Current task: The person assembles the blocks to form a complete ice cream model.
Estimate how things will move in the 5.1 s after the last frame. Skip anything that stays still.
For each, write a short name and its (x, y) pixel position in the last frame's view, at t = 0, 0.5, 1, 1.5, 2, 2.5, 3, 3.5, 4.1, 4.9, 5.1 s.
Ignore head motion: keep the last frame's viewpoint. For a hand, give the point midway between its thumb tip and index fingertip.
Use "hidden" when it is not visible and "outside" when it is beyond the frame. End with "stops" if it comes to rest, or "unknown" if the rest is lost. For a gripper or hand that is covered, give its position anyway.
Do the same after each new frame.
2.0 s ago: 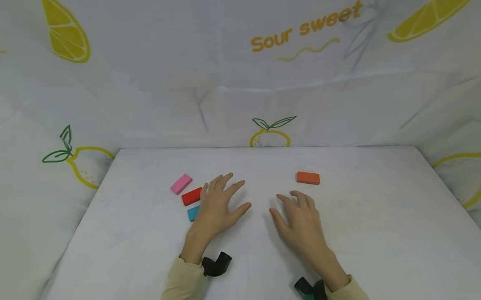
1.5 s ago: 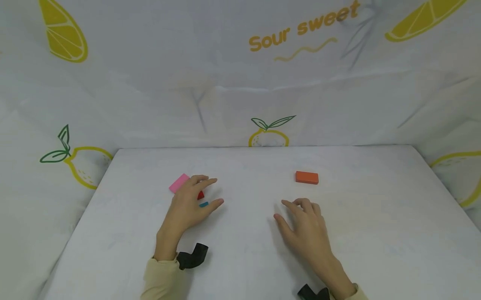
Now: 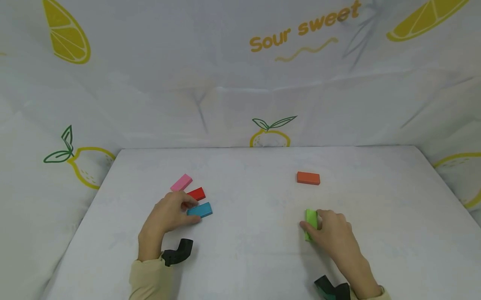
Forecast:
blue block: (200, 211) (200, 212) (203, 208) (218, 200) (233, 202) (243, 204) (249, 207) (252, 209) (256, 211) stops
long green block: (311, 224) (311, 225) (301, 225) (284, 231) (276, 235) (267, 238) (264, 238) stops
left hand: (203, 214) (204, 216) (207, 211) (222, 204) (238, 205) (249, 208) (254, 211) (257, 213) stops
right hand: (314, 229) (315, 223) (306, 221) (289, 227) (279, 231) (270, 233) (267, 233) stops

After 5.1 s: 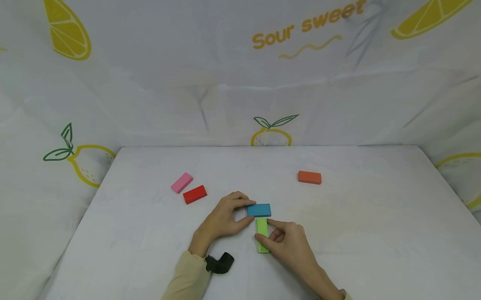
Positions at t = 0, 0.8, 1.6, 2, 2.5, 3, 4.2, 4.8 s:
right hand: (265, 231) (266, 229) (266, 229) (265, 229) (269, 229) (285, 201) (296, 171) (306, 170)

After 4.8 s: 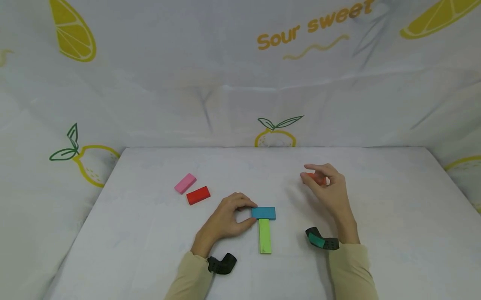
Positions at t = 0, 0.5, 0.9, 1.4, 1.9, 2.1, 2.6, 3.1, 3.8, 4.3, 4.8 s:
orange block: (313, 178) (313, 178) (313, 178) (313, 178) (314, 179) (314, 179) (314, 179) (311, 181) (302, 187) (295, 195) (287, 200)
right hand: (310, 172) (318, 172) (326, 172) (326, 177) (325, 180) (324, 182) (323, 182) (320, 184) (311, 190) (303, 198) (297, 203)

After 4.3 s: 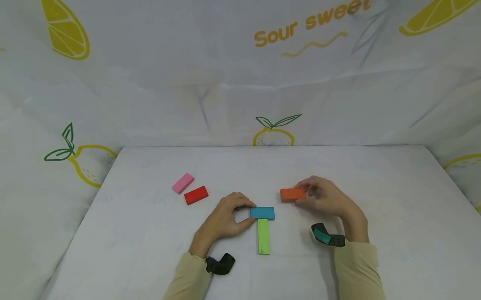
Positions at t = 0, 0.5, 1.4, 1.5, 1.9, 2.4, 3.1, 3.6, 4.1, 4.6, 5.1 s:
orange block: (293, 194) (285, 199) (282, 201) (281, 201) (276, 201) (269, 201) (268, 201) (268, 202) (266, 202) stops
right hand: (302, 198) (296, 202) (291, 204) (290, 204) (286, 205) (279, 205) (285, 203) (285, 203) (281, 203) stops

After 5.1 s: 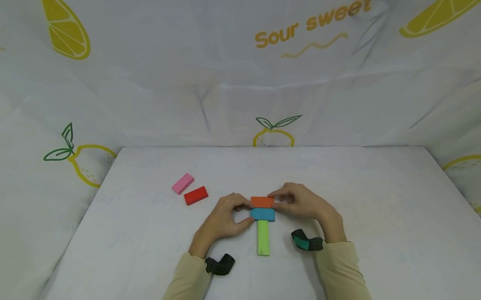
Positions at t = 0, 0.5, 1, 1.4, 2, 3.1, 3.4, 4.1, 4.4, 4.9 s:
red block: (196, 196) (196, 196) (196, 196) (196, 196) (196, 196) (196, 195) (196, 196) (199, 195) (204, 193) (214, 192)
left hand: (259, 216) (259, 216) (259, 215) (242, 203) (202, 198) (196, 199) (196, 199) (201, 198) (205, 197) (217, 196)

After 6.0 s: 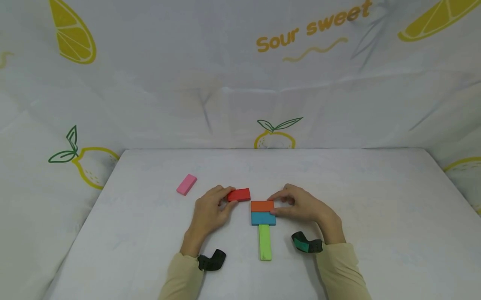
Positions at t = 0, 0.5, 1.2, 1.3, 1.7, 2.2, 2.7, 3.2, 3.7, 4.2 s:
red block: (239, 195) (240, 197) (240, 197) (240, 197) (240, 197) (241, 197) (245, 197) (249, 197) (256, 196) (260, 196)
left hand: (241, 197) (243, 198) (241, 197) (240, 197) (236, 196) (235, 197) (239, 196) (244, 196) (251, 195) (255, 195)

